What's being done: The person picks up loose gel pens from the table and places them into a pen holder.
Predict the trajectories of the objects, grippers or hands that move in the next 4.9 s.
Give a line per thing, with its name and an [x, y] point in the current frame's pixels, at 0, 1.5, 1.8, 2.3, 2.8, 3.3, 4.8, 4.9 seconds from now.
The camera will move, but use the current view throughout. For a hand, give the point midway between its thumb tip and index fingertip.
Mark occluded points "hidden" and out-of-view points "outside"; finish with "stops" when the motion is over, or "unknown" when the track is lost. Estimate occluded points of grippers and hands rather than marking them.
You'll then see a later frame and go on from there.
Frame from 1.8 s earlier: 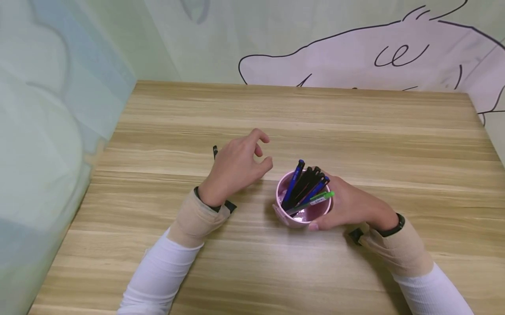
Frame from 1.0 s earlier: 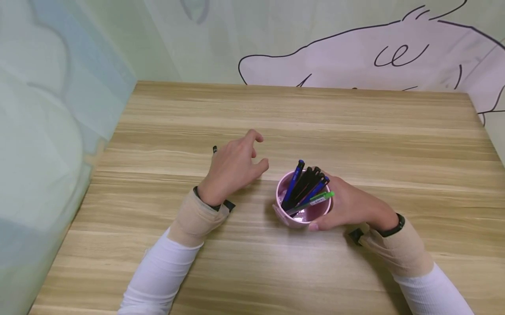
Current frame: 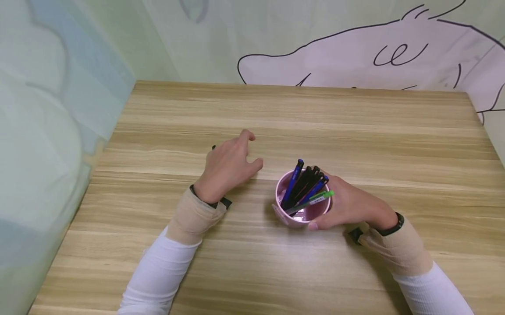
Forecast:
black gel pen: [214, 147] [214, 147] [214, 147] [214, 147] [214, 147] [214, 147] [222, 184] [223, 184]
left hand: [247, 149] [237, 150] [235, 150] [229, 151] [222, 154] [215, 154] [218, 154] [219, 154]

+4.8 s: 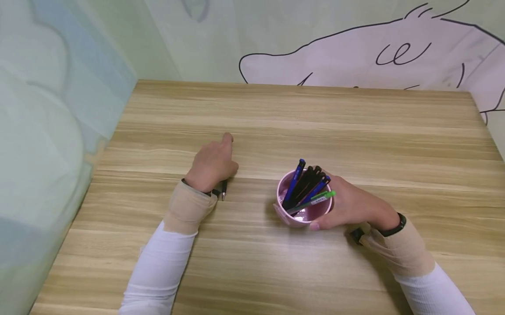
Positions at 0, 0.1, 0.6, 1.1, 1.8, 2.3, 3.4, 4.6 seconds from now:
black gel pen: [224, 184] [225, 184] [231, 178] [239, 166] [247, 164] [252, 162] [263, 152] [260, 142]
left hand: [220, 154] [221, 154] [226, 150] [233, 146] [240, 142] [245, 141] [251, 131] [244, 121]

